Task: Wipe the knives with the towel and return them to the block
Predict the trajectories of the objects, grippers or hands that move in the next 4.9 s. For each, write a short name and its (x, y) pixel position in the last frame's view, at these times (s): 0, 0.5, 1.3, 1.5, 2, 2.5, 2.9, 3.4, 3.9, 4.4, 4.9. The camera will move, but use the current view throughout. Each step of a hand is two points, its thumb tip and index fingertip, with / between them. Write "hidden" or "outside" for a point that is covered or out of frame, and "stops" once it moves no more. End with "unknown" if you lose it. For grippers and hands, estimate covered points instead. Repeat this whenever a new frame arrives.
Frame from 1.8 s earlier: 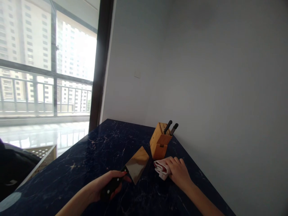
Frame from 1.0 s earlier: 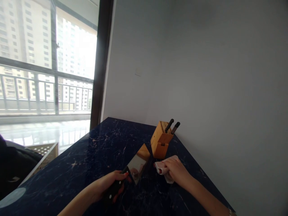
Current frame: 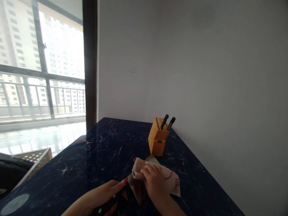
black-handled cleaver: (135, 185) (130, 187) (130, 182) (131, 182) (131, 181) (130, 181) (131, 181) (131, 181) (132, 181) (134, 180) (133, 183)
pink towel with red pattern: (160, 175) (154, 174) (156, 178) (156, 176) (155, 180) (156, 176) (155, 171) (159, 168) (164, 173) (169, 169) (166, 171)
left hand: (125, 177)/(126, 200) (126, 179)/(126, 197) (125, 184)/(121, 191) (125, 185)/(121, 191) (125, 184)/(121, 192) (125, 183)/(120, 192) (125, 183)/(120, 192) (124, 183)/(119, 192) (124, 184)/(120, 193) stops
right hand: (145, 175)/(140, 174) (137, 188)/(134, 181) (141, 182)/(135, 177) (143, 180)/(136, 175) (184, 174)/(175, 161) (174, 167)/(174, 168) (168, 155)/(172, 158) (170, 151)/(173, 150) (173, 154)/(174, 154) (150, 177)/(144, 170) (145, 177)/(138, 174)

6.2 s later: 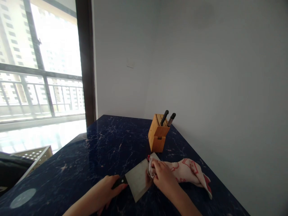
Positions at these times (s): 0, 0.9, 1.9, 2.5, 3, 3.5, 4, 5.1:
pink towel with red pattern: (181, 172) (169, 180) (195, 179) (180, 178) (171, 174) (174, 175) (182, 181) (185, 175)
right hand: (158, 172)/(152, 165) (149, 195)/(142, 191) (164, 168)/(161, 167) (150, 164)/(146, 160) (144, 174)/(138, 165) (147, 175)/(141, 168) (155, 185)/(148, 180) (154, 157)/(152, 154)

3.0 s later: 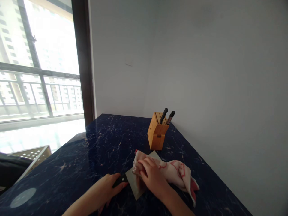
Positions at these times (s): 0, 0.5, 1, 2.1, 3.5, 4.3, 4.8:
black-handled cleaver: (134, 177) (135, 177) (136, 177) (136, 176) (139, 166) (144, 161) (144, 162)
pink towel with red pattern: (170, 172) (174, 172) (182, 178) (184, 172) (170, 184) (169, 188) (171, 190)
left hand: (125, 181)/(121, 187) (126, 181)/(121, 187) (126, 181)/(121, 187) (125, 181)/(121, 187) (122, 184)/(121, 186) (126, 181)/(125, 179) (126, 180)/(124, 179)
right hand: (144, 171)/(138, 162) (147, 172)/(140, 166) (154, 182)/(147, 177) (154, 155)/(151, 152) (135, 187)/(130, 175) (138, 179)/(130, 171) (139, 181)/(132, 176)

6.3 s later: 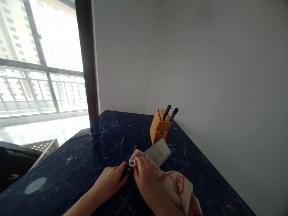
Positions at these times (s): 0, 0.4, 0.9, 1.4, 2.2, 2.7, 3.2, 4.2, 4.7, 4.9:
black-handled cleaver: (146, 156) (142, 162) (140, 164) (140, 165) (140, 164) (145, 156) (146, 158) (140, 161) stops
pink towel with red pattern: (169, 183) (176, 184) (189, 179) (196, 184) (185, 178) (166, 182) (168, 184) (180, 184) (195, 174) (195, 173)
right hand: (140, 171)/(132, 164) (144, 185)/(138, 181) (157, 164)/(154, 162) (162, 157)/(160, 156) (157, 143)/(155, 141) (136, 164)/(131, 160) (135, 165)/(132, 163) (150, 184)/(143, 179) (164, 152)/(160, 150) (163, 150)/(161, 148)

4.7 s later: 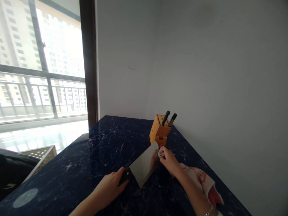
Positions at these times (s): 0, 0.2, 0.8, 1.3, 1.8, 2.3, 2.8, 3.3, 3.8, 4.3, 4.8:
black-handled cleaver: (140, 167) (140, 168) (139, 171) (146, 162) (146, 163) (144, 164) (141, 171) (141, 172) (146, 163) (146, 164) (141, 174)
pink towel with red pattern: (196, 179) (196, 178) (175, 172) (170, 182) (171, 187) (176, 191) (195, 186) (188, 181) (168, 186) (173, 191) (196, 180)
right hand: (164, 158)/(161, 155) (164, 155)/(161, 153) (147, 163)/(143, 159) (139, 175)/(134, 173) (140, 178)/(135, 176) (143, 184)/(139, 181) (162, 166)/(160, 163) (158, 149)/(157, 147) (136, 173)/(133, 170) (140, 184)/(134, 175) (162, 154)/(159, 152)

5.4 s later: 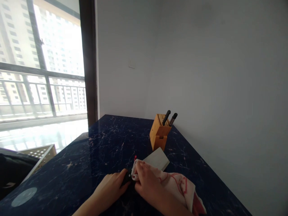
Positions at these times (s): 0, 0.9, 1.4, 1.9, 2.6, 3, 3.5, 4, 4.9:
black-handled cleaver: (146, 162) (137, 149) (125, 140) (126, 139) (140, 154) (140, 158) (138, 167) (139, 162) (134, 168)
pink towel with red pattern: (171, 183) (200, 179) (199, 179) (198, 178) (198, 179) (199, 180) (187, 178) (168, 180) (172, 174)
left hand: (128, 181)/(127, 178) (122, 167)/(117, 169) (109, 152)/(121, 162) (115, 155)/(122, 167) (130, 174)/(126, 170) (128, 174)/(122, 170) (130, 180)/(122, 178) stops
right hand: (141, 183)/(135, 177) (171, 157)/(171, 155) (168, 158)/(168, 157) (167, 159)/(167, 158) (168, 159)/(168, 157) (169, 156)/(172, 159) (157, 159)/(156, 159) (136, 172)/(134, 171) (141, 157)/(138, 154)

